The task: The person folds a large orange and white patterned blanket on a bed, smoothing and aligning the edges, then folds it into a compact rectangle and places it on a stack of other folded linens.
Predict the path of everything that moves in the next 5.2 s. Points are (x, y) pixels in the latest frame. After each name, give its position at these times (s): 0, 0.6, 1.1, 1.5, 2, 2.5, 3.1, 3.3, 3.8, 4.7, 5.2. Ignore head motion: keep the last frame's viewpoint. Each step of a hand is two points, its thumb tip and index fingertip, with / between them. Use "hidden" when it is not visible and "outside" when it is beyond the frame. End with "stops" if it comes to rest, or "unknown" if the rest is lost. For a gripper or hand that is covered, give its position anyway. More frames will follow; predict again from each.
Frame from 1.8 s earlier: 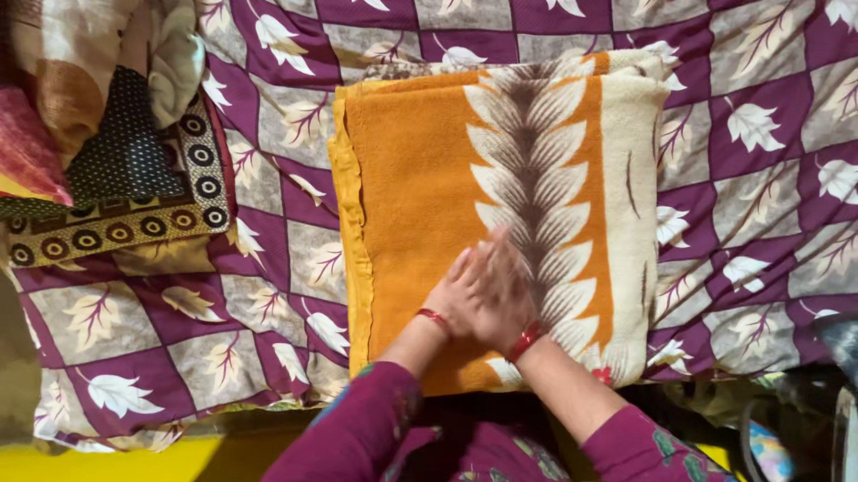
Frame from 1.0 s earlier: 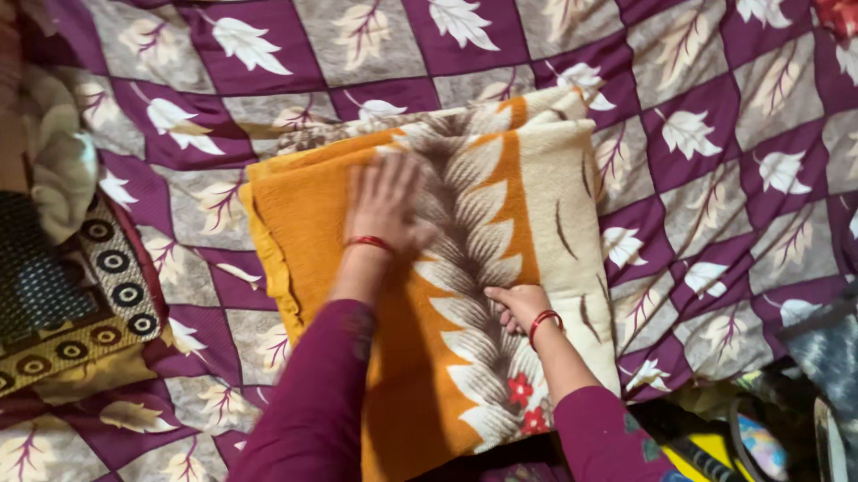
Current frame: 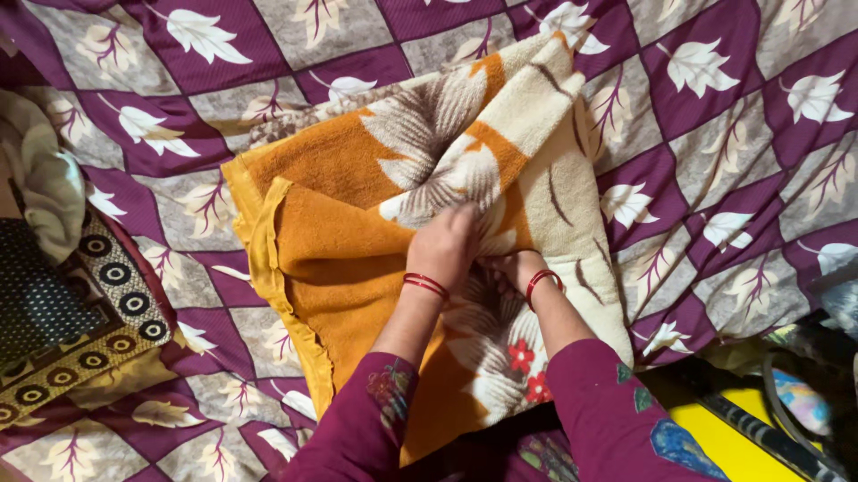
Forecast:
orange and white patterned blanket: (429, 254) (433, 257) (433, 260) (429, 245) (418, 220) (429, 218) (420, 217) (406, 223) (415, 227) (458, 259) (457, 284)
left hand: (473, 227)/(474, 208) (350, 211)/(349, 209) (281, 194)/(272, 181) (274, 187)/(258, 205) (116, 197)/(80, 180) (154, 182)/(136, 162) (297, 116)/(228, 92) (433, 215)/(420, 162) (320, 278)/(260, 265) (365, 437)/(357, 435) (438, 408)/(423, 366)
right hand: (483, 257)/(496, 274) (482, 261)/(496, 280) (483, 259)/(499, 281) (551, 101)/(546, 120) (512, 74)/(505, 46) outside (599, 64)/(670, 31) (453, 129)/(440, 82) (537, 178)/(565, 128) (453, 380)/(468, 341) (474, 391)/(492, 347)

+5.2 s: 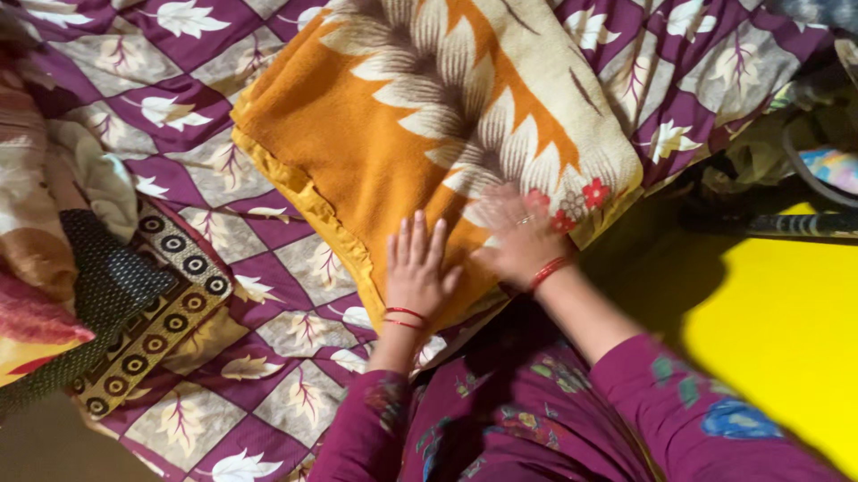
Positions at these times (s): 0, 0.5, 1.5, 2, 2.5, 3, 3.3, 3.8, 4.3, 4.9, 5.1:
orange and white patterned blanket: (436, 141) (445, 146) (418, 130) (400, 120) (404, 126) (402, 140) (410, 133) (402, 134) (405, 149) (422, 140) (418, 156)
left hand: (453, 262)/(425, 219) (316, 159)/(251, 157) (418, 132)/(365, 98) (412, 129)/(359, 99) (410, 126)/(360, 95) (473, 95)/(458, 34) (255, 73)/(201, 65) (291, 113)/(232, 105) (408, 258)/(358, 239) (451, 305)/(415, 266) (395, 334)/(347, 316)
right hand: (484, 246)/(488, 201) (517, 215)/(543, 224) (452, 201)/(452, 174) outside (447, 131)/(461, 46) (457, 127)/(466, 62) (457, 137)/(471, 62) (458, 132)/(473, 54) (513, 146)/(523, 91) (499, 271)/(491, 220) (601, 232)/(605, 172)

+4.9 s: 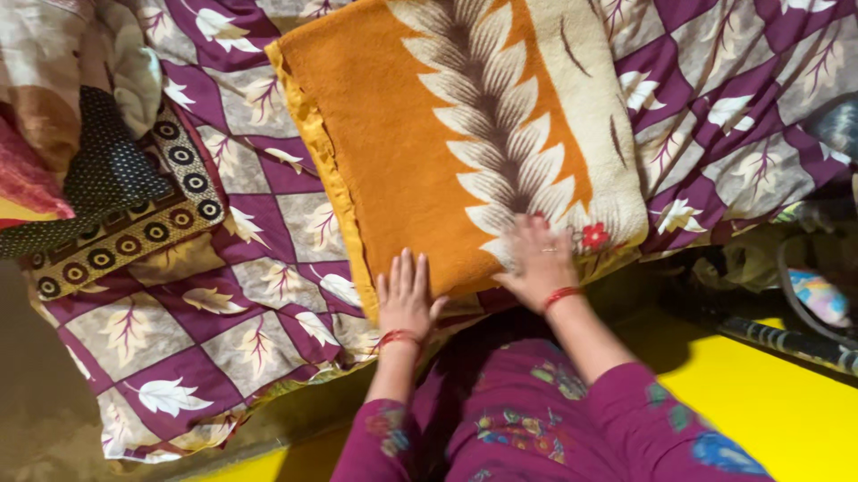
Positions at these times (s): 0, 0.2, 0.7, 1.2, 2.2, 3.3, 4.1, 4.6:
orange and white patterned blanket: (463, 141) (456, 154) (454, 164) (459, 161) (459, 156) (454, 118) (442, 136) (443, 148)
left hand: (448, 300)/(425, 253) (388, 313)/(348, 284) (381, 299)/(365, 297) (464, 299)/(430, 255) (522, 195)/(504, 159) (459, 159)/(399, 129) (449, 162)/(391, 136) (507, 107)/(523, 56)
right hand: (500, 279)/(505, 230) (601, 268)/(617, 213) (565, 277)/(575, 223) (520, 281)/(546, 228) (508, 213)/(532, 168) (604, 76)/(651, 53) (545, 113)/(575, 62) (515, 159)/(533, 111)

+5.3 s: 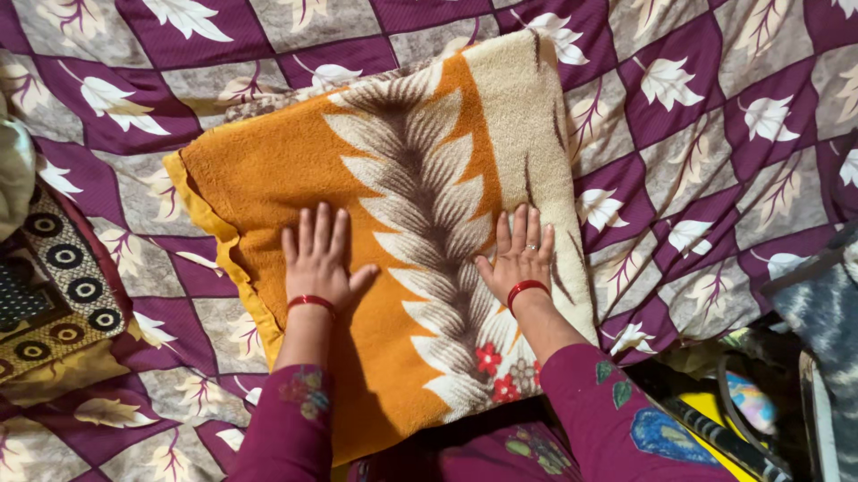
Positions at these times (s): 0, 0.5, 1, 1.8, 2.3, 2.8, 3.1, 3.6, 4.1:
orange and white patterned blanket: (395, 241) (403, 252) (419, 268) (410, 327) (420, 349) (443, 304) (446, 312) (476, 307) (471, 269)
left hand: (372, 267)/(337, 214) (402, 330)/(364, 291) (294, 407)/(315, 382) (305, 431)/(331, 402) (389, 447)/(411, 439) (368, 438)/(375, 413) (366, 438)/(367, 429) (407, 401)/(437, 368) (406, 363)/(405, 328)
right hand: (479, 259)/(505, 212) (486, 267)/(514, 216) (481, 375)/(503, 336) (412, 428)/(387, 426) (397, 431)/(394, 412) (478, 418)/(482, 385) (466, 417)/(485, 412) (561, 347)/(572, 301) (533, 349)/(529, 315)

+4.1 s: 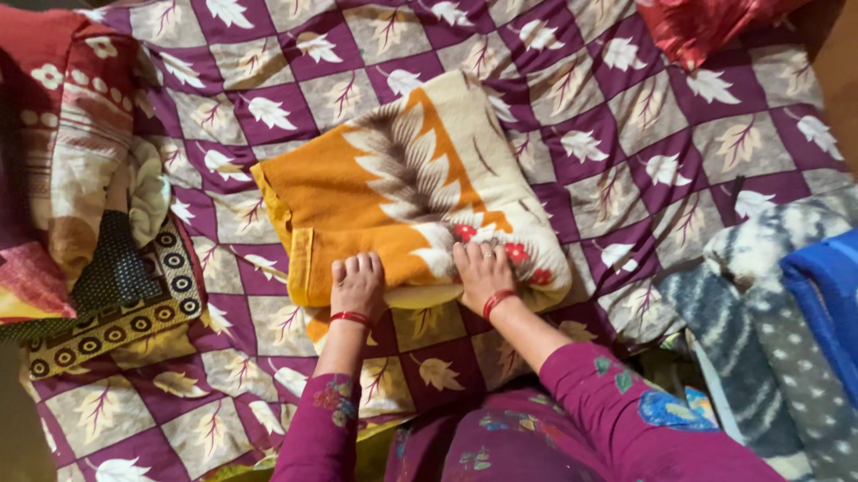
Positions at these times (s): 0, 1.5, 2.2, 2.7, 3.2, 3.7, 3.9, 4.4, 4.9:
orange and white patterned blanket: (413, 208) (398, 348) (409, 347) (403, 316) (482, 237) hidden hidden outside hidden
left hand: (372, 279)/(370, 248) (330, 346)/(315, 285) (347, 370)/(335, 315) (344, 355)/(338, 302) (277, 258)/(154, 186) unknown
right hand: (471, 281)/(460, 245) (448, 336)/(446, 293) (470, 420)/(475, 342) (477, 370)/(478, 321) outside unknown

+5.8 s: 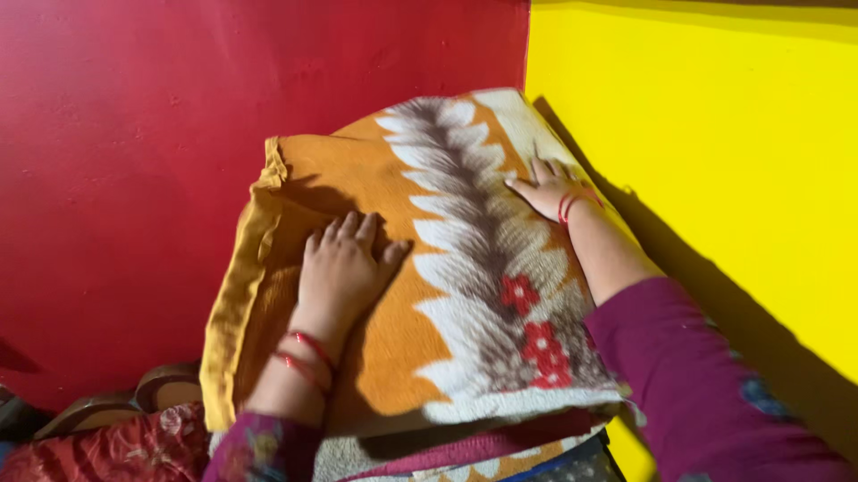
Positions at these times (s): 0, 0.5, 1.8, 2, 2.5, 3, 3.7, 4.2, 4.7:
orange and white patterned blanket: (422, 268) (413, 271) (451, 254) (441, 256) (435, 267) (453, 299) (487, 284) (439, 289) (404, 279)
left hand: (409, 227)/(373, 196) (392, 243)/(362, 211) (402, 211)/(387, 209) (380, 198)/(345, 191) (247, 284)/(211, 313) (229, 322)/(192, 367) (420, 266)/(350, 215) (363, 290)/(330, 248) (338, 269)/(319, 236)
right hand: (502, 174)/(527, 148) (532, 120)/(557, 131) unknown

